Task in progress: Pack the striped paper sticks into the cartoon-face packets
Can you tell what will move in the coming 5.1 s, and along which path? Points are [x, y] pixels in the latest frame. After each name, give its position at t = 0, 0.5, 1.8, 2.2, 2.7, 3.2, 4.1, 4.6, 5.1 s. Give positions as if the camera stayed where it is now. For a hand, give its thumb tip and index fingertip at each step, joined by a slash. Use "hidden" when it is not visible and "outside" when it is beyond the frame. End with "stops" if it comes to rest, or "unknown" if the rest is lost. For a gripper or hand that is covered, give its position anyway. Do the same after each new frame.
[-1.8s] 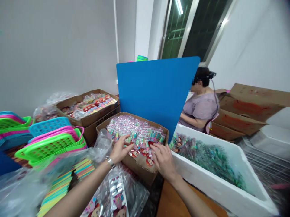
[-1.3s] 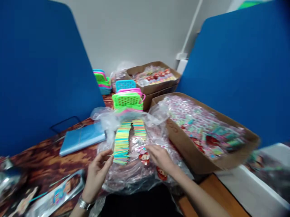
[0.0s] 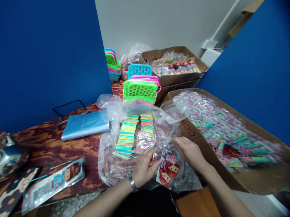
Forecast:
cartoon-face packet: [171, 161] [155, 159] [138, 171] [140, 176] [142, 178] [143, 176] [139, 172] [137, 162] [138, 155]
cartoon-face packet: [146, 145] [146, 145] [146, 145] [147, 151] [147, 153] [171, 160] [161, 162] stops
left hand: [160, 162]/[159, 150] [154, 151]/[153, 156] [142, 163]/[136, 165] [144, 167]/[138, 169] [146, 169]/[140, 172] [145, 167]/[140, 169] [143, 162]/[137, 166] [138, 155]/[134, 159] [138, 149]/[135, 152]
right hand: [174, 143]/[171, 144] [162, 140]/[162, 141] [146, 130]/[143, 128] [143, 144]/[144, 132] [144, 144]/[142, 143] [172, 146]/[170, 143] [149, 126]/[146, 126] [146, 130]/[144, 133] [150, 128]/[140, 128]

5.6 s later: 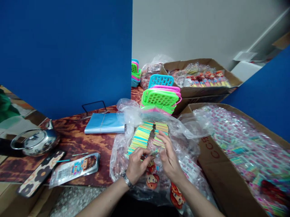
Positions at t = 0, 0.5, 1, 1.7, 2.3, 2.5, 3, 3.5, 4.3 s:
cartoon-face packet: [151, 159] [130, 146] [109, 137] [109, 141] stops
cartoon-face packet: [152, 178] [152, 178] [149, 171] [147, 172] [146, 172] [147, 174] [149, 179] [148, 179] [150, 182]
bunch of striped paper sticks: [154, 153] [131, 140] [110, 132] [109, 136] stops
left hand: [151, 156]/[150, 155] [125, 147]/[127, 146] [109, 133]/[107, 133] [151, 158]/[152, 157] [155, 163]/[147, 162] [155, 164]/[148, 165] [156, 166]/[149, 169] stops
right hand: [160, 148]/[156, 136] [157, 161]/[155, 150] [154, 160]/[153, 148] [158, 151]/[158, 141] [155, 152]/[151, 151] [156, 151]/[152, 149] [164, 132]/[159, 127] [165, 132]/[161, 131] unknown

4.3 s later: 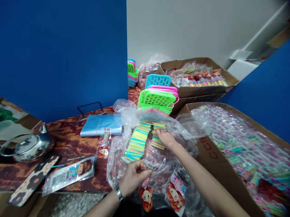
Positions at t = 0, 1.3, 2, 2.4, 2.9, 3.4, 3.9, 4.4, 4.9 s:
cartoon-face packet: [146, 188] [144, 173] [144, 163] [143, 167] [143, 169] [106, 141] [106, 139] [103, 144] [103, 144]
cartoon-face packet: [177, 189] [177, 189] [177, 189] [177, 189] [177, 189] [177, 189] [182, 184] [164, 179] [153, 180]
bunch of striped paper sticks: hidden [163, 145] [145, 156] [143, 161] [143, 164] [106, 136] [106, 136] [104, 138] [104, 138]
left hand: [151, 170]/[145, 172] [148, 165]/[146, 167] [145, 163]/[145, 162] [146, 165]/[147, 163] [147, 166]/[148, 165] [107, 137]/[106, 139] [114, 138]/[110, 131] [163, 167]/[161, 174] [156, 170]/[150, 172]

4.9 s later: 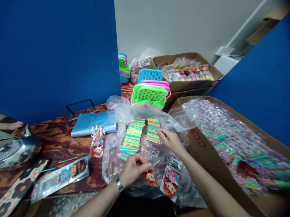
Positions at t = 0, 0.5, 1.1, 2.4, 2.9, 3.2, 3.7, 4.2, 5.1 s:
cartoon-face packet: [149, 172] [146, 173] [147, 173] [142, 160] [139, 159] [137, 157] [98, 141] stops
cartoon-face packet: [172, 178] [172, 178] [172, 178] [172, 178] [172, 178] [172, 178] [172, 178] [175, 171] [149, 169]
bunch of striped paper sticks: hidden hidden [155, 128] [148, 148] [143, 151] [140, 152] [99, 136] stops
left hand: [151, 163]/[145, 166] [148, 164]/[143, 167] [147, 163]/[142, 166] [141, 154]/[141, 155] [138, 155]/[141, 152] [136, 155]/[139, 152] [96, 136]/[94, 135] [133, 150]/[133, 141] [150, 162]/[143, 165]
right hand: [159, 134]/[155, 133] [155, 131]/[152, 131] [154, 129]/[153, 133] [151, 145]/[146, 135] [151, 150]/[147, 145] [150, 153]/[145, 146] [176, 162]/[176, 154] [178, 151]/[176, 151] [155, 133]/[153, 129]

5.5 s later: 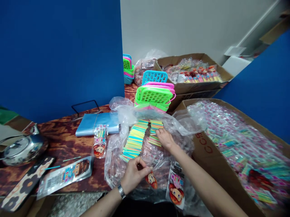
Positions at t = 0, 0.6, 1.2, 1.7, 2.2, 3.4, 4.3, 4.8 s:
cartoon-face packet: [150, 175] [150, 170] [149, 166] [147, 162] [145, 166] [102, 143] [99, 143] [99, 143]
cartoon-face packet: [176, 186] [176, 186] [176, 186] [176, 186] [176, 186] [176, 186] [174, 173] [150, 173]
bunch of striped paper sticks: hidden [160, 136] [165, 139] [147, 152] [146, 165] [101, 137] stops
left hand: [152, 167]/[145, 169] [148, 161]/[144, 165] [146, 160]/[143, 163] [145, 158]/[142, 160] [139, 165]/[142, 162] [104, 145]/[102, 142] [164, 168]/[165, 161] [153, 166]/[147, 167]
right hand: [159, 134]/[156, 135] [158, 135]/[156, 137] [162, 137]/[158, 140] [153, 151]/[149, 139] [154, 163]/[149, 160] [181, 163]/[180, 156] [178, 157]/[173, 155] [160, 146]/[155, 142]

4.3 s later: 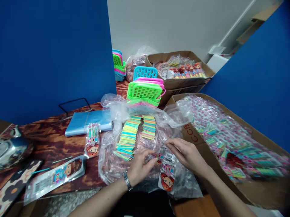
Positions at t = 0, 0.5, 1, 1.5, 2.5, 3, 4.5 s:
cartoon-face packet: [165, 162] [143, 164] [142, 169] [141, 169] [141, 166] [141, 166] [140, 163]
bunch of striped paper sticks: hidden hidden hidden [149, 126] [152, 129] [151, 129] [156, 136]
left hand: [156, 159]/[156, 153] [146, 158]/[140, 159] [144, 160]/[139, 162] [142, 159]/[138, 162] [141, 156]/[138, 160] [140, 157]/[137, 160] [140, 155]/[138, 157]
right hand: [168, 147]/[164, 146] [152, 139]/[147, 136] [150, 130]/[148, 130] [149, 128]/[148, 129] [150, 129]/[150, 131] [151, 129]/[150, 131] [152, 137]/[145, 140]

